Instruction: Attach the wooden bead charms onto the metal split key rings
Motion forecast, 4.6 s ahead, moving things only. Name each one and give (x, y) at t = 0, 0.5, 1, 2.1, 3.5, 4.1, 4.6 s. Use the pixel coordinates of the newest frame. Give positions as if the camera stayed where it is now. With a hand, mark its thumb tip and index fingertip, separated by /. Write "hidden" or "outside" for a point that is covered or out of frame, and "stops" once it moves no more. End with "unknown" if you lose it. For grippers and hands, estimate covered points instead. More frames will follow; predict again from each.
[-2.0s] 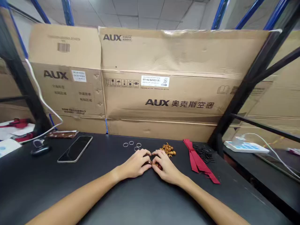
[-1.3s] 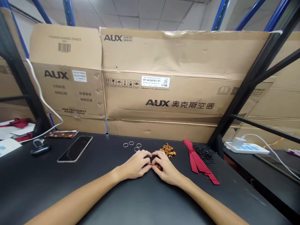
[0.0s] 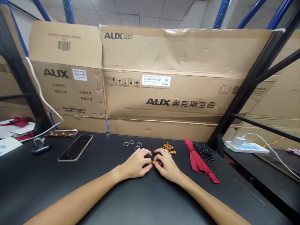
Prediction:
metal split key ring: hidden hidden hidden (149, 163) (150, 161) (144, 157) (140, 150)
wooden bead charm: (158, 163) (157, 164) (157, 164) (157, 164) (157, 161) (160, 154) (161, 153)
left hand: (151, 165)/(151, 166) (152, 165)/(150, 166) (152, 166)/(150, 166) (152, 166)/(149, 166) (151, 166)/(149, 167) (146, 158)/(145, 158) (142, 153)/(143, 145)
right hand: (155, 162)/(154, 163) (154, 163)/(153, 165) (154, 164)/(153, 165) (154, 164)/(153, 165) (155, 161)/(154, 162) (160, 155)/(159, 154) (159, 156)/(160, 146)

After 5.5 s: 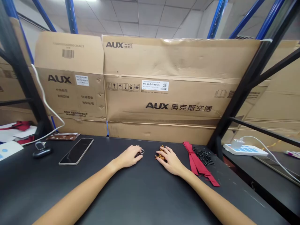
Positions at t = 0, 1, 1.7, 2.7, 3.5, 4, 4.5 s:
metal split key ring: (142, 151) (133, 149) (133, 149) (133, 149) (133, 149) (133, 149) hidden
left hand: (142, 156)/(143, 154) (146, 167)/(146, 155) (147, 166)/(147, 156) (148, 166)/(146, 156) (148, 166)/(147, 156) (147, 166)/(146, 156) (146, 161)/(142, 154)
right hand: (158, 159)/(157, 153) (151, 168)/(149, 156) (151, 171)/(149, 156) (151, 171)/(150, 156) (151, 172)/(150, 157) (151, 171)/(150, 157) (159, 157)/(156, 155)

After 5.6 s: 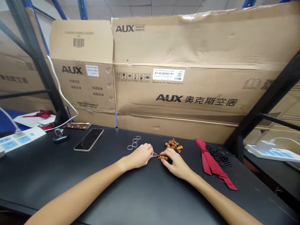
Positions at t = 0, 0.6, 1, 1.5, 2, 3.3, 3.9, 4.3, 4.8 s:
metal split key ring: (153, 154) (154, 154) (156, 153) (160, 153) hidden hidden hidden hidden hidden
left hand: (153, 155)/(152, 156) (154, 153)/(155, 156) (156, 154)/(158, 156) (160, 158)/(161, 161) (159, 156)/(159, 159) stops

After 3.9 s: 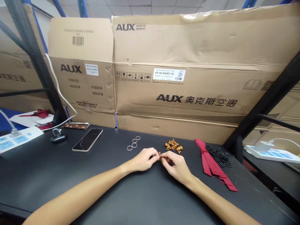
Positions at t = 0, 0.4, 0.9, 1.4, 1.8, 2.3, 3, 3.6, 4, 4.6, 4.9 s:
left hand: (160, 156)/(158, 162) (160, 157)/(159, 161) (159, 157)/(159, 162) (159, 156)/(159, 161) (158, 162)/(153, 161) (156, 159)/(155, 159) stops

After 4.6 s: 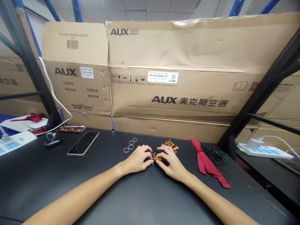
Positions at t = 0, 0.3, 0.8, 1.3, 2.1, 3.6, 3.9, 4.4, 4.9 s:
metal split key ring: (153, 156) (153, 157) (152, 157) (149, 154) (148, 138) stops
wooden bead charm: (157, 158) (159, 156) (157, 159) (155, 154) (152, 140) stops
metal split key ring: (131, 147) (131, 147) (131, 147) (131, 147) (131, 147) (131, 147) (131, 147) (141, 147) (146, 150)
left hand: (154, 162)/(153, 162) (153, 160)/(153, 162) (153, 160)/(154, 162) (151, 158)/(151, 157) (152, 161)/(152, 151) (152, 162)/(153, 152) (151, 160)/(151, 151) (152, 161)/(154, 154) (151, 159)/(149, 153)
right hand: (158, 160)/(156, 159) (160, 156)/(159, 156) (158, 161)/(156, 159) (160, 156)/(159, 152) (155, 164)/(154, 151) unknown

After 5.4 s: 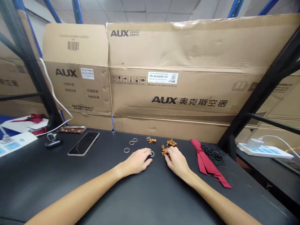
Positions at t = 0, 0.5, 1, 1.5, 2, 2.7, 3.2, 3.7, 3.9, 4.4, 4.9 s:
metal split key ring: (151, 154) (153, 156) (152, 156) (152, 158) (152, 156) (154, 158) stops
wooden bead charm: (165, 152) (164, 158) (162, 157) (160, 161) (160, 159) (160, 159) (162, 161) (161, 161) stops
left hand: (152, 160)/(154, 155) (152, 160)/(154, 157) (153, 162)/(153, 159) (153, 160)/(151, 160) (153, 155)/(153, 159) (155, 157)/(155, 163) (155, 156)/(155, 161) (156, 164)/(152, 162) (155, 161)/(153, 163) stops
right hand: (167, 154)/(165, 156) (162, 157)/(160, 157) (159, 158)/(158, 159) (159, 160)/(156, 161) (160, 158)/(160, 161) stops

